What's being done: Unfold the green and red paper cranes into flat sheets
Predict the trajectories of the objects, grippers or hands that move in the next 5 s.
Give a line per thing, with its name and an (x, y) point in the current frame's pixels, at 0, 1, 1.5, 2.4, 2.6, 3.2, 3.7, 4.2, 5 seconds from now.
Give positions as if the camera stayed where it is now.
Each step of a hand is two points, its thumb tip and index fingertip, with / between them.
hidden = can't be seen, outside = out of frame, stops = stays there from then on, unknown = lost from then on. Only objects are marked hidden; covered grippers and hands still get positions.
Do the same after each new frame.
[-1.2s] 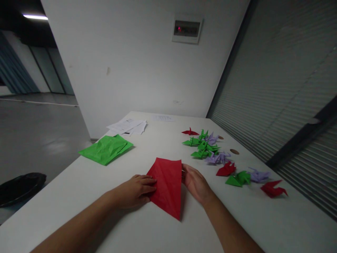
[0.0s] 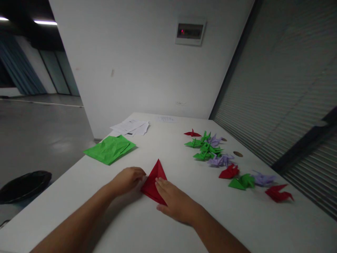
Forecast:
red paper sheet: (156, 186) (162, 184) (164, 183) (164, 181) (165, 181) (168, 182) (170, 193) stops
left hand: (141, 179)/(147, 182) (152, 191)/(157, 177) (148, 186)/(152, 174) (143, 181)/(146, 171) (142, 180)/(144, 170) (144, 180)/(146, 177) (157, 203)/(164, 202) (153, 209)/(160, 205) (151, 209)/(157, 206)
right hand: (158, 209)/(155, 184) (163, 197)/(162, 182) (170, 186)/(174, 175) (177, 184)/(181, 174) (178, 184)/(182, 173) (180, 181)/(182, 171) (181, 186)/(169, 181) (167, 205)/(159, 191) (173, 187)/(172, 172)

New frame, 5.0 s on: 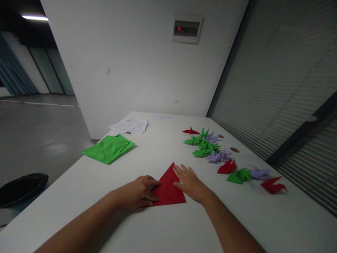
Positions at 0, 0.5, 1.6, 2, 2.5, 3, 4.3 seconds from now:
red paper sheet: (169, 190) (169, 188) (166, 183) (164, 181) (164, 178) (164, 185) (165, 186)
left hand: (152, 205)/(159, 203) (157, 207)/(163, 194) unknown
right hand: (173, 183)/(172, 169) (177, 176)/(174, 167) (180, 170)/(177, 171) (178, 170)/(180, 170) (175, 179)/(175, 169) (179, 183)/(174, 172) (172, 195)/(170, 173)

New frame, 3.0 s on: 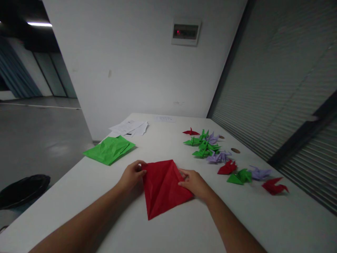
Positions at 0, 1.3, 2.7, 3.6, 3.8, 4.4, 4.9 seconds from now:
red paper sheet: (164, 186) (165, 187) (163, 184) (164, 181) (163, 183) (158, 190) (159, 192)
left hand: (147, 171)/(146, 166) (149, 185)/(151, 177) (141, 176)/(143, 176) (139, 174)/(141, 175) (137, 174)/(140, 175) (135, 173)/(139, 176) (147, 177)/(155, 176)
right hand: (179, 184)/(174, 173) (172, 195)/(171, 174) (181, 182)/(182, 179) (184, 178)/(182, 180) (185, 181)/(181, 185) (182, 189)/(173, 189) (177, 191)/(169, 192)

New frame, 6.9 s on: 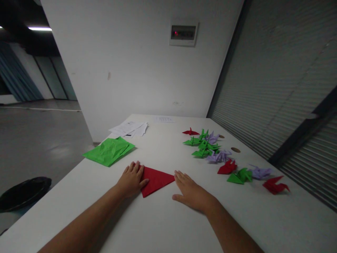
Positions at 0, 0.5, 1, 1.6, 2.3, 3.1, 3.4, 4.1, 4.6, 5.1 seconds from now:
red paper sheet: (153, 180) (155, 179) (156, 193) (155, 186) (170, 181) (167, 182) (167, 181) stops
left hand: (148, 179)/(144, 166) (148, 179)/(145, 167) (154, 191)/(156, 173) (142, 170)/(142, 173) (151, 202)/(158, 194) (149, 186)/(153, 183) unknown
right hand: (173, 198)/(173, 176) (174, 196)/(177, 175) (165, 211)/(161, 186) (166, 194)/(164, 190) (182, 174)/(187, 159) (175, 191)/(171, 175) (180, 188)/(178, 174) (181, 186)/(179, 174) (183, 185)/(182, 173) (184, 184)/(183, 173)

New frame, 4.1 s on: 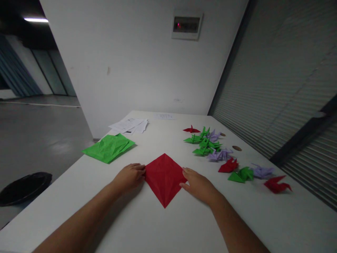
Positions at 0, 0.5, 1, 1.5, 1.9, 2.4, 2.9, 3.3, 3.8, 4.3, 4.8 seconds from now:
red paper sheet: (165, 178) (165, 177) (165, 178) (165, 178) (166, 177) (165, 177) (165, 175) (158, 165) (165, 178) (164, 184) (163, 182)
right hand: (181, 184)/(179, 172) (183, 183)/(182, 171) (184, 182)/(183, 171) (184, 183)/(182, 172) (181, 185)/(183, 177) (182, 182)/(183, 175) (193, 186)/(183, 170) (180, 179)/(178, 166) (179, 170)/(180, 172) (182, 183)/(179, 179) (182, 183)/(180, 173)

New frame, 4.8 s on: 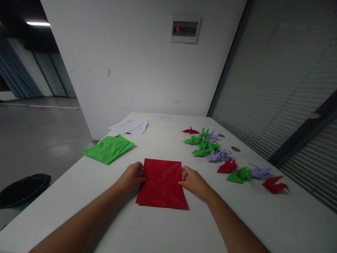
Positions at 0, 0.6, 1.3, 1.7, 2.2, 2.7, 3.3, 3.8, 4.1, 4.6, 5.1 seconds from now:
red paper sheet: (162, 183) (162, 183) (162, 194) (161, 195) (166, 192) (161, 184) (159, 180) (160, 180) (160, 180) (160, 180) (159, 183)
left hand: (143, 178)/(143, 171) (143, 177)/(144, 163) (141, 180)/(146, 182) (140, 175)/(149, 177) (156, 200)/(168, 186) (157, 193)/(161, 175) (148, 181)/(148, 168) (138, 178)/(148, 168) (141, 198)/(149, 171) (144, 186)/(149, 172) (140, 171)/(143, 174)
right hand: (181, 183)/(179, 174) (181, 183)/(178, 177) (176, 185)/(177, 189) (174, 189)/(181, 189) (183, 179)/(173, 176) (159, 198)/(161, 175) (168, 185)/(172, 169) (174, 184)/(176, 167) (173, 195)/(173, 169) (175, 192)/(173, 168) (175, 189)/(170, 170)

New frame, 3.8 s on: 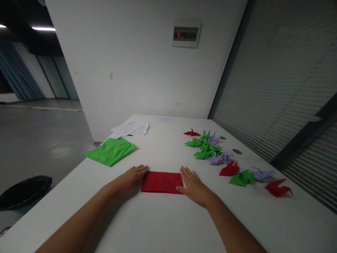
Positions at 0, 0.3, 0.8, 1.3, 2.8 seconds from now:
left hand: (141, 180)/(150, 170) (144, 200)/(152, 173) (146, 188)/(151, 174) (143, 173)/(146, 176) (160, 197)/(162, 181)
right hand: (177, 187)/(179, 169) (176, 197)/(175, 171) (178, 195)/(175, 171) (178, 191)/(173, 173) (172, 186)/(167, 181)

